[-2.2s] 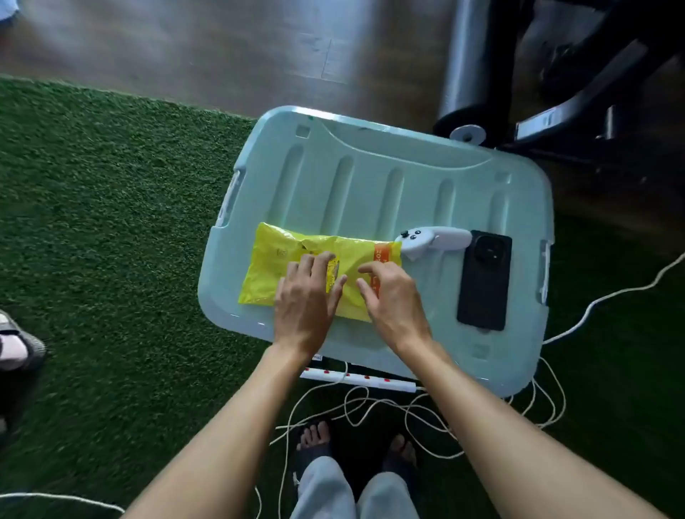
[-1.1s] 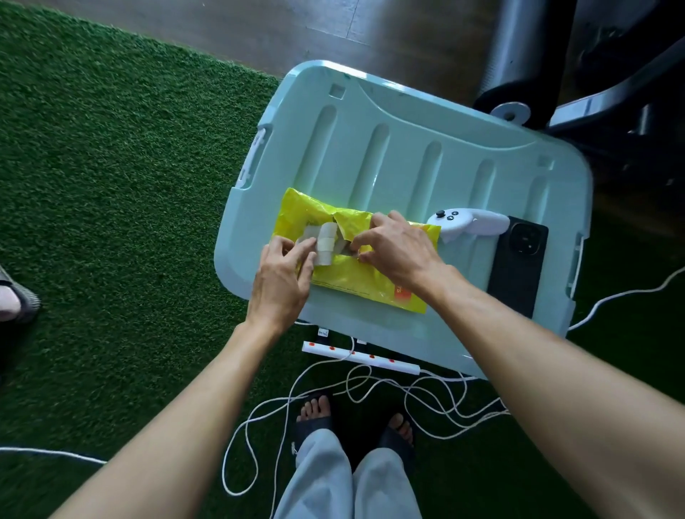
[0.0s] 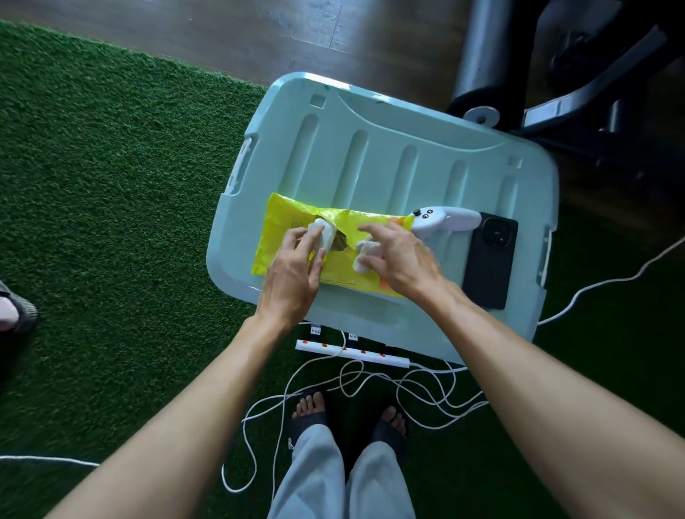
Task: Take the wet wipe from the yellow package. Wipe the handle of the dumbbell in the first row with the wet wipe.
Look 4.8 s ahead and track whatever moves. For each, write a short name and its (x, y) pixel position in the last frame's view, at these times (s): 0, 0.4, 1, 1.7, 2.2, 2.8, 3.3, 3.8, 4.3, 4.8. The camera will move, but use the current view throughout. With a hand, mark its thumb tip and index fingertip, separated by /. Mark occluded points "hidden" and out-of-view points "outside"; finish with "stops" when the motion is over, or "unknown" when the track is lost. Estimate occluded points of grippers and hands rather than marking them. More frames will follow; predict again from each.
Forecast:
white wet wipe: (367, 256) (385, 265) (437, 295) outside hidden hidden hidden hidden hidden hidden
left hand: (321, 250)/(319, 222) (339, 273)/(336, 216) (428, 309)/(420, 295) outside unknown
right hand: (360, 256)/(359, 233) (391, 256)/(387, 257) (452, 286)/(446, 285) outside unknown

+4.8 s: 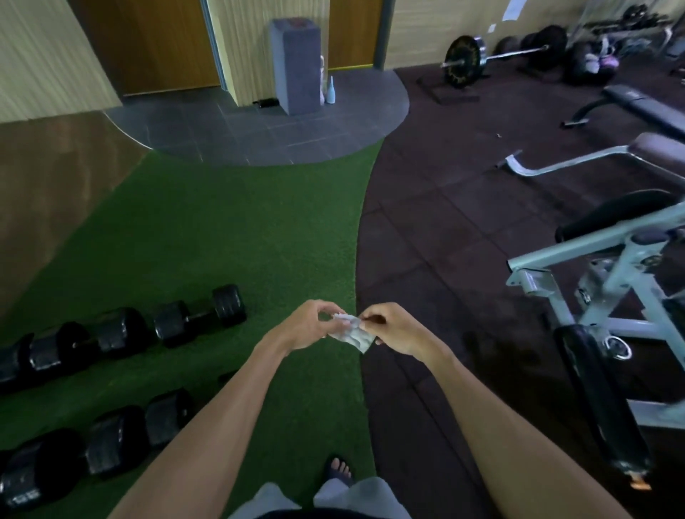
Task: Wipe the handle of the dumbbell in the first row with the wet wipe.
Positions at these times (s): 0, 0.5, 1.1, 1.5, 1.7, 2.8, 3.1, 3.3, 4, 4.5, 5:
white wet wipe: (352, 332) (355, 288) (285, 243) (220, 242) (207, 248) (157, 306) (143, 350) (157, 360) (196, 391) (197, 401) (193, 404)
left hand: (351, 322)/(350, 322) (351, 285)/(347, 284) (277, 241)/(272, 236) (216, 251)/(218, 241) (188, 266)/(204, 253) (147, 307)/(147, 310) (135, 365)/(128, 365) (151, 386)/(141, 389) (184, 412)/(166, 418) (175, 416)/(158, 419) (175, 416)/(158, 420)
right hand: (360, 324)/(359, 334) (369, 290)/(365, 294) (292, 242)/(295, 242) (217, 231)/(216, 245) (202, 241)/(202, 246) (150, 303)/(150, 300) (148, 343)/(140, 346) (159, 354)/(156, 353) (196, 387)/(198, 390) (195, 399)/(197, 398) (190, 405)/(192, 407)

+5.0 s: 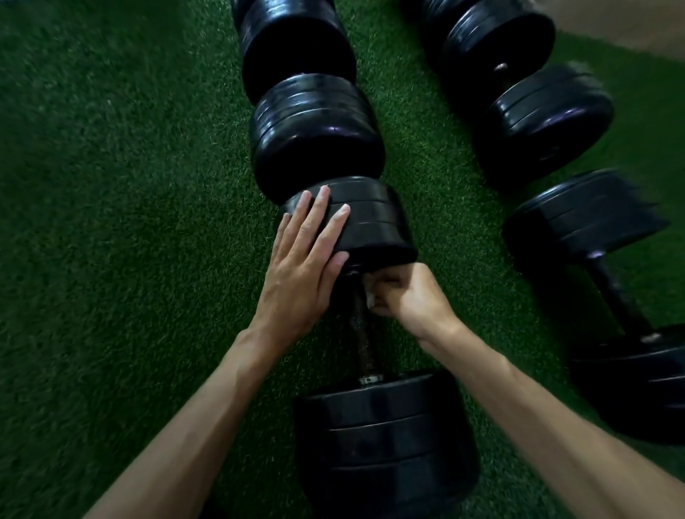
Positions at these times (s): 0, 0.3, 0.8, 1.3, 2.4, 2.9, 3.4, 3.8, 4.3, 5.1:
white wet wipe: (370, 291) (369, 290) (362, 284) (364, 282) (338, 292) (338, 288) (343, 284) stops
left hand: (341, 246)/(338, 205) (342, 244)/(339, 205) (340, 247)/(337, 207) (339, 264)/(330, 228) (340, 286)/(343, 290) (340, 286)/(342, 284) (345, 283)/(346, 279) (345, 284)/(342, 291) (352, 293)/(349, 294) (346, 279)/(346, 286)
right hand: (368, 285)/(363, 290) (366, 278)/(364, 289) (360, 275)/(353, 276) (359, 273)/(360, 270) (380, 225)/(377, 219) (380, 227)/(377, 218) (380, 226)/(378, 217) (382, 228)/(378, 218) (384, 230)/(378, 215) (381, 228)/(377, 204)

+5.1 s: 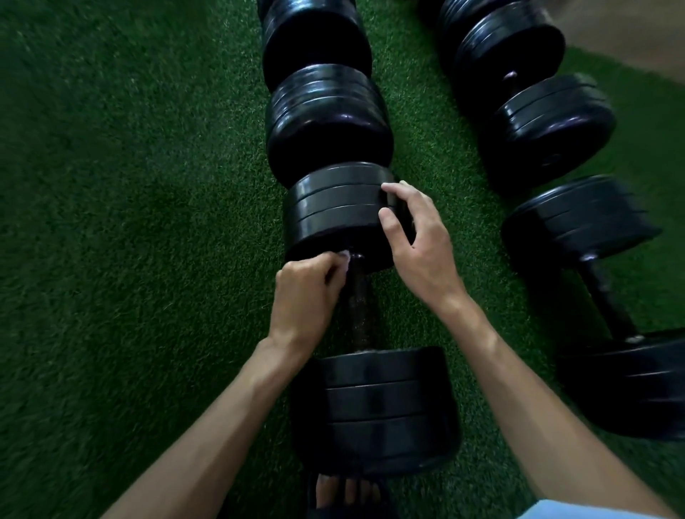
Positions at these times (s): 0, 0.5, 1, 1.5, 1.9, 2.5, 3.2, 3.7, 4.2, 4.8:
white wet wipe: (344, 260) (339, 274) (352, 267) (382, 302) (382, 339) (381, 338) (383, 337) (381, 337) (368, 299) (344, 346)
left hand: (347, 258)/(347, 265) (335, 271)/(339, 264) (357, 257)/(357, 250) (360, 228)/(356, 188) (362, 223)/(359, 191) (361, 223)/(358, 191) (363, 222)/(360, 190) (363, 226)/(358, 191) (365, 296)/(367, 284) (350, 349)/(348, 351)
right hand: (384, 211)/(382, 188) (385, 210)/(382, 188) (366, 263)/(362, 239) (384, 300)/(383, 295) (377, 340)/(382, 349) (378, 341)/(383, 342) (381, 334)/(383, 334) (383, 338)/(386, 338) (375, 293)/(374, 286) (362, 218)/(362, 190)

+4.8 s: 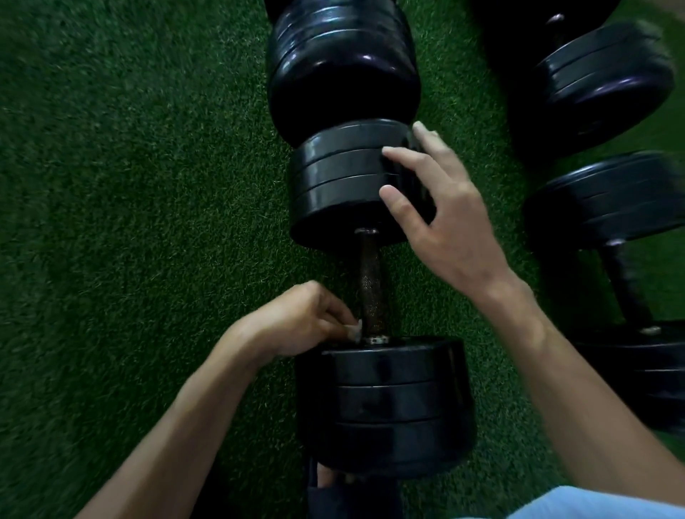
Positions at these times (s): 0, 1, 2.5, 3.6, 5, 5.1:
white wet wipe: (354, 332) (383, 337) (394, 258) (389, 261) (390, 278) (383, 278)
left hand: (361, 336)/(358, 337) (372, 336)/(389, 337) (373, 205)/(378, 153) (370, 197)/(379, 153) stops
right hand: (385, 190)/(387, 156) (384, 188)/(385, 147) (395, 264)/(387, 262) (384, 254)/(374, 255) (394, 278)/(375, 281) (383, 275)/(362, 277)

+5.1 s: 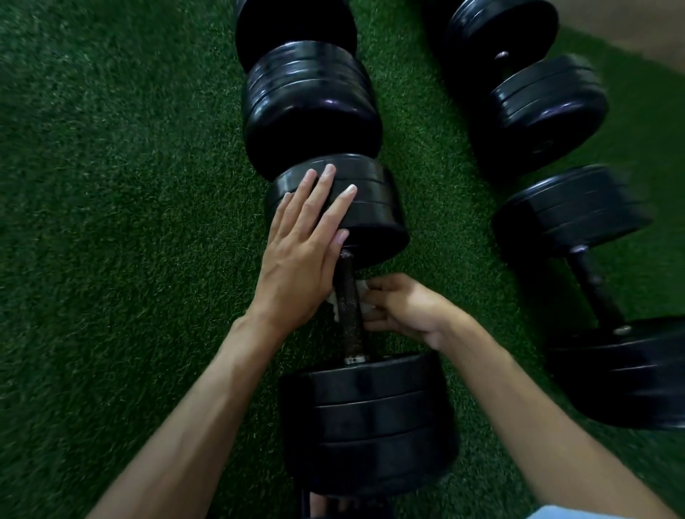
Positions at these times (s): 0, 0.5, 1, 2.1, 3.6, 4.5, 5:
white wet wipe: (362, 299) (362, 301) (362, 307) (370, 317) (373, 325) (372, 338) (365, 340)
right hand: (361, 296)/(341, 299) (366, 301)/(351, 311) (358, 300)/(346, 312) (365, 305)/(357, 310) (372, 316)/(376, 314) (374, 326)/(377, 323) (366, 328)/(368, 325)

